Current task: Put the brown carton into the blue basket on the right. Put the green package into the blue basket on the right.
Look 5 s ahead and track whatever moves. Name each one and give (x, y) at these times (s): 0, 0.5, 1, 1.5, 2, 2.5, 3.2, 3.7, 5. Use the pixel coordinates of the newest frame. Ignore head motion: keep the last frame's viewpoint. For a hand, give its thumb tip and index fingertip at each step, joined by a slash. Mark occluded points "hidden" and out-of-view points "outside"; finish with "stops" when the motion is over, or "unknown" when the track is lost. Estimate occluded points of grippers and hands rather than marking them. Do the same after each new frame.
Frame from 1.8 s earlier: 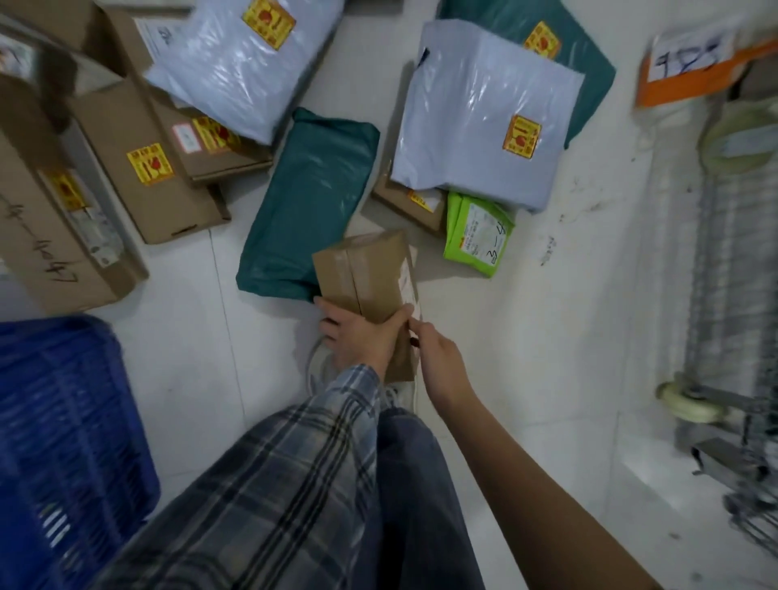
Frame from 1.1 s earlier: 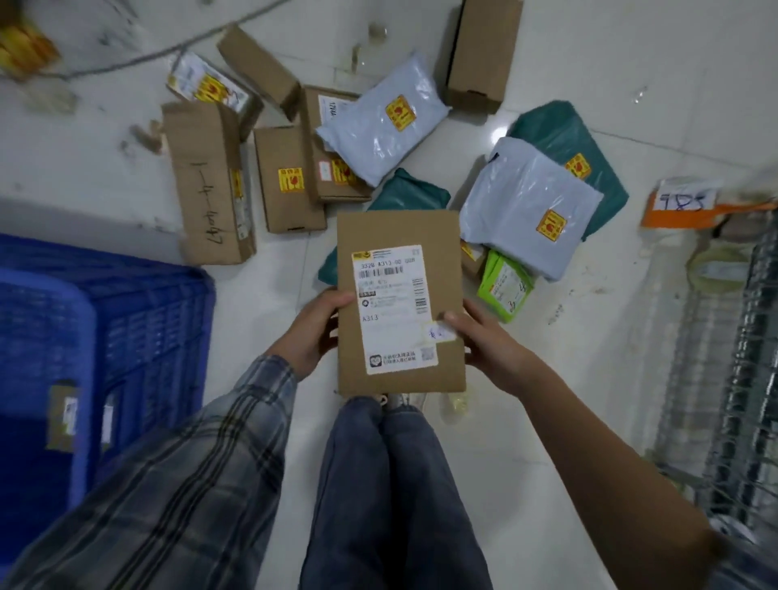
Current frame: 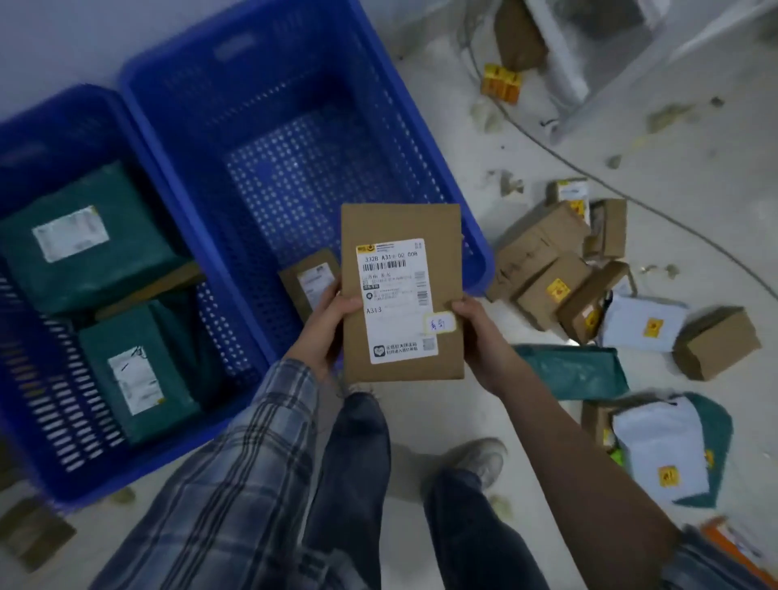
brown carton with white shipping label: (402, 292) (319, 279) (312, 291) stops
narrow green plastic package: (571, 371) (571, 371) (571, 371) (571, 371) (571, 371) (571, 371) (567, 373) (560, 376) (635, 355)
left hand: (372, 304)/(359, 276) (297, 286)/(288, 276) (296, 313)/(275, 302) (316, 321)/(289, 314) (422, 301)/(422, 294) (517, 382)/(503, 376) (572, 371)/(559, 350) (569, 374)/(559, 363) (649, 341)/(644, 337)
right hand: (448, 308)/(430, 288) (352, 273)/(348, 257) (339, 301)/(338, 276) (350, 302)/(355, 288) (499, 341)/(489, 333) (550, 457)/(543, 459) (576, 394)/(574, 410) (567, 382)/(571, 395) (670, 377)/(658, 368)

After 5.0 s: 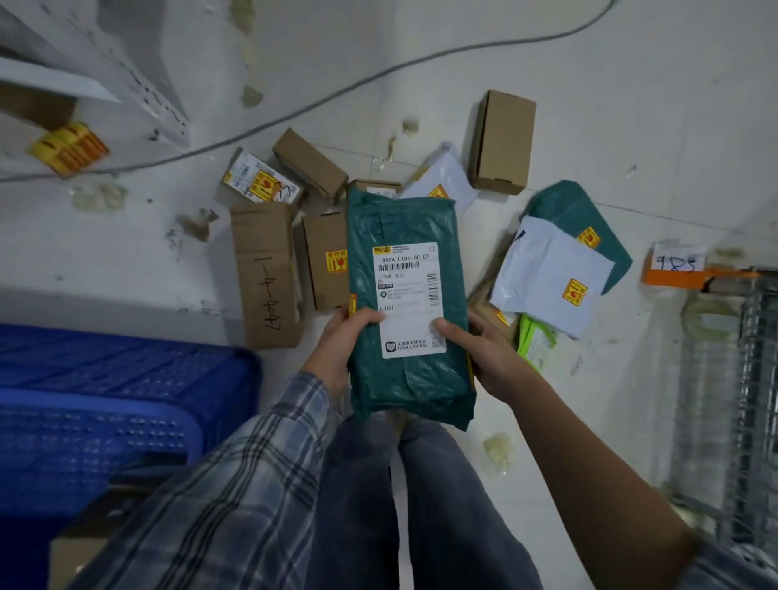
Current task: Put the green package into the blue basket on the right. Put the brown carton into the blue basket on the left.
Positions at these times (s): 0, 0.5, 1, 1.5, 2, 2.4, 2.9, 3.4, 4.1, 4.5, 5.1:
narrow green plastic package: (408, 307) (322, 310) (108, 412) (90, 491) (157, 439) (160, 428) (150, 439) stops
long brown carton with handwriting: (266, 275) (266, 275) (266, 275) (266, 275) (266, 275) (266, 275) (266, 275) (266, 275) (266, 275) (266, 275) (256, 258)
left hand: (382, 314)/(383, 303) (272, 319)/(283, 310) (32, 484)/(39, 469) (41, 557)/(51, 536) (148, 454)/(136, 475) (177, 442)/(159, 462) (190, 441)/(200, 445) (118, 463)/(122, 457) (267, 351)/(273, 349) (291, 359)/(284, 358) (300, 300)/(229, 284)
right hand: (433, 324)/(428, 310) (353, 319)/(338, 302) (135, 414)/(112, 411) (52, 507)/(61, 478) (156, 441)/(143, 415) (182, 440)/(177, 406) (176, 451)/(188, 440) (107, 483)/(105, 478) (366, 341)/(363, 347) (350, 304)/(346, 314) (305, 271)/(303, 280)

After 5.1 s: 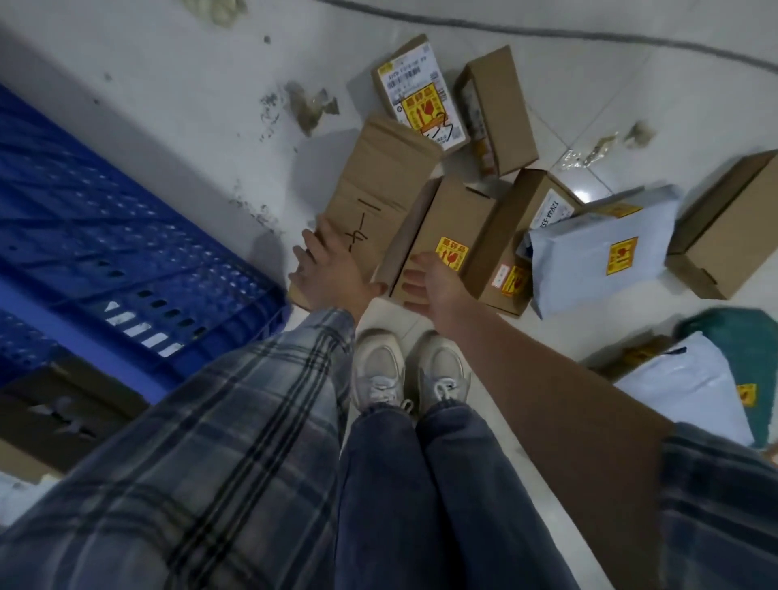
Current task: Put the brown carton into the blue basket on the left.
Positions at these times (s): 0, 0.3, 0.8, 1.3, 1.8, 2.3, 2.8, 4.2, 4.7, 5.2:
long brown carton with handwriting: (368, 207) (360, 206) (389, 245) (364, 294) (203, 391) outside outside outside outside outside
left hand: (386, 286)/(315, 217) (376, 276)/(309, 216) (373, 309)/(367, 279) (285, 211)/(285, 211) (208, 456)/(242, 350) outside outside outside outside (25, 562)/(27, 541)
right hand: (416, 257)/(403, 262) (403, 264)/(390, 271) (415, 300)/(427, 264) (435, 359)/(438, 265) (484, 368)/(402, 299) (98, 424)/(199, 338) outside outside outside (28, 541)/(35, 509)

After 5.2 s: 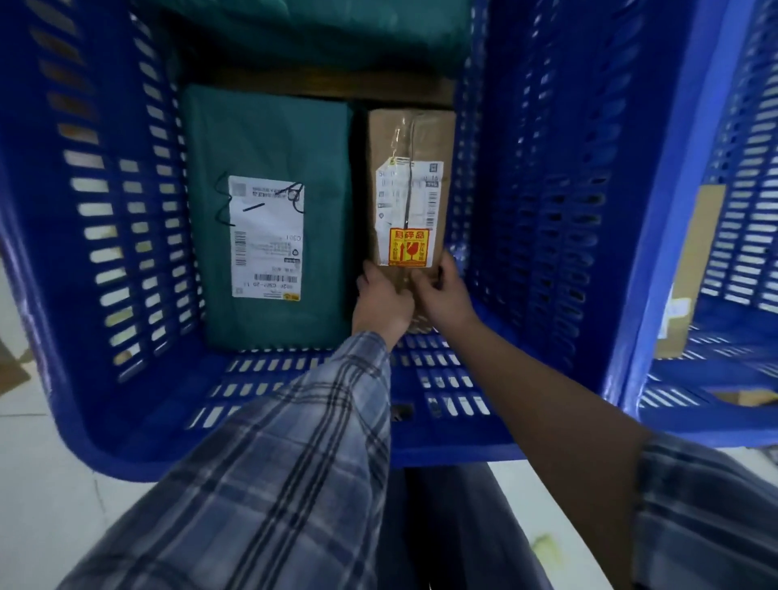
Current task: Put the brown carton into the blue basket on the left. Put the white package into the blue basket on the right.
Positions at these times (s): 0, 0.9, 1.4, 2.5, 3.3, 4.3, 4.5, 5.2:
long brown carton with handwriting: (410, 213) (393, 218) (399, 226) stops
left hand: (403, 288)/(370, 259) (401, 309)/(406, 328) (400, 346)/(394, 342) outside outside outside outside outside
right hand: (415, 271)/(424, 246) (407, 295)/(404, 292) (577, 394)/(556, 389) outside outside outside outside outside

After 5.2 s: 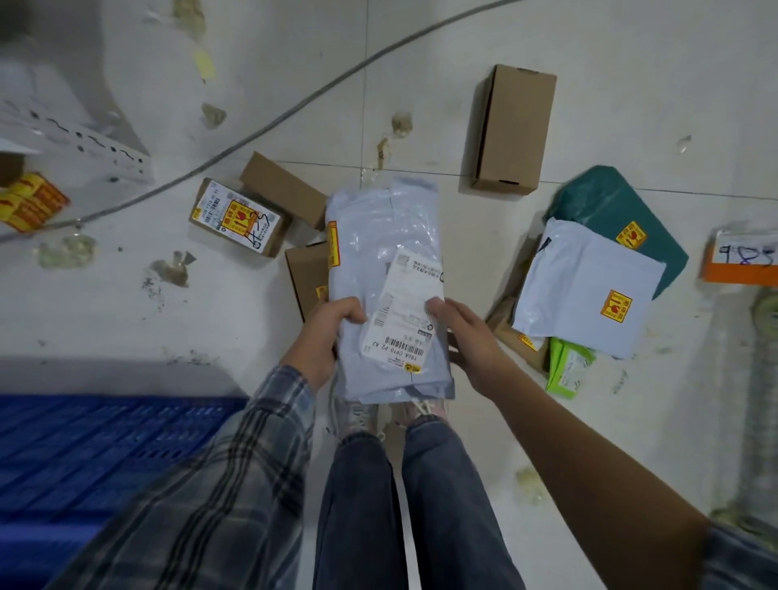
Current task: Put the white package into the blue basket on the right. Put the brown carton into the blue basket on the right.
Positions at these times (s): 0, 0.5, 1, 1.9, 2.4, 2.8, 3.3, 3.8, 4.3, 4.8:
narrow white plastic package: (387, 292) (359, 311) (303, 294) (115, 571) (110, 548) (160, 491) (167, 493) (142, 536) (133, 528) (133, 528)
left hand: (369, 321)/(376, 299) (313, 273)/(311, 269) (234, 331)/(227, 329) outside outside (152, 549)/(145, 552) (178, 529)/(155, 535) (159, 565)/(170, 550) outside (261, 536)/(272, 540)
right hand: (426, 305)/(430, 304) (376, 320)/(381, 305) (367, 324)/(370, 307) outside/(62, 526) outside/(62, 547) (147, 520)/(146, 491) (166, 504)/(165, 480) (153, 541)/(148, 560) outside (388, 431)/(383, 447)

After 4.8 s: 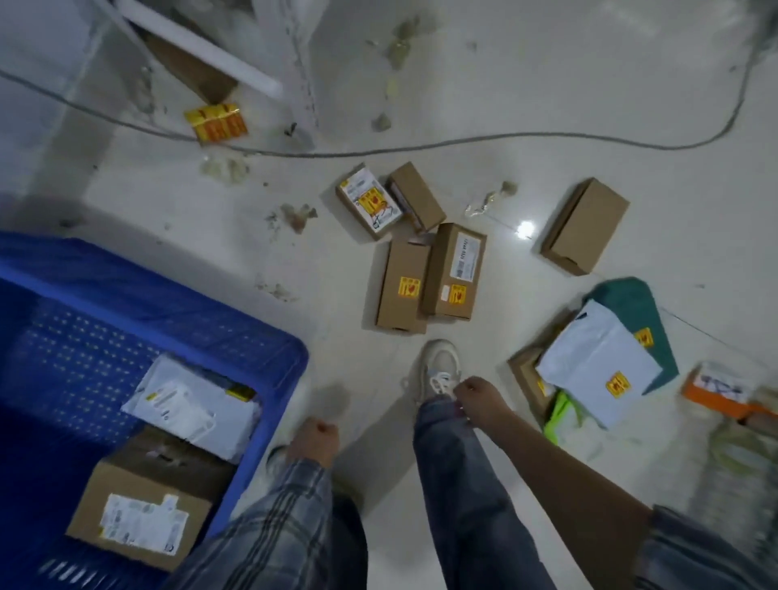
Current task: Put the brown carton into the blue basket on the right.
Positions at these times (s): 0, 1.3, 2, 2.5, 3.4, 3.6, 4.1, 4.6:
flat brown power adapter carton: (453, 271) (473, 273) (493, 282) (453, 264) (156, 425) (86, 453) (12, 418) (97, 402)
left hand: (329, 432)/(331, 440) (471, 307)/(459, 309) (452, 262)/(441, 248) (403, 269)/(396, 262) (97, 485)/(116, 465) (19, 521)/(55, 496) outside (68, 424)/(73, 444)
right hand: (456, 390)/(452, 397) (478, 304)/(464, 308) (539, 300)/(520, 298) (506, 284)/(499, 275) (204, 405)/(206, 369) (118, 428)/(129, 390) (27, 387)/(32, 375) (111, 390)/(112, 370)

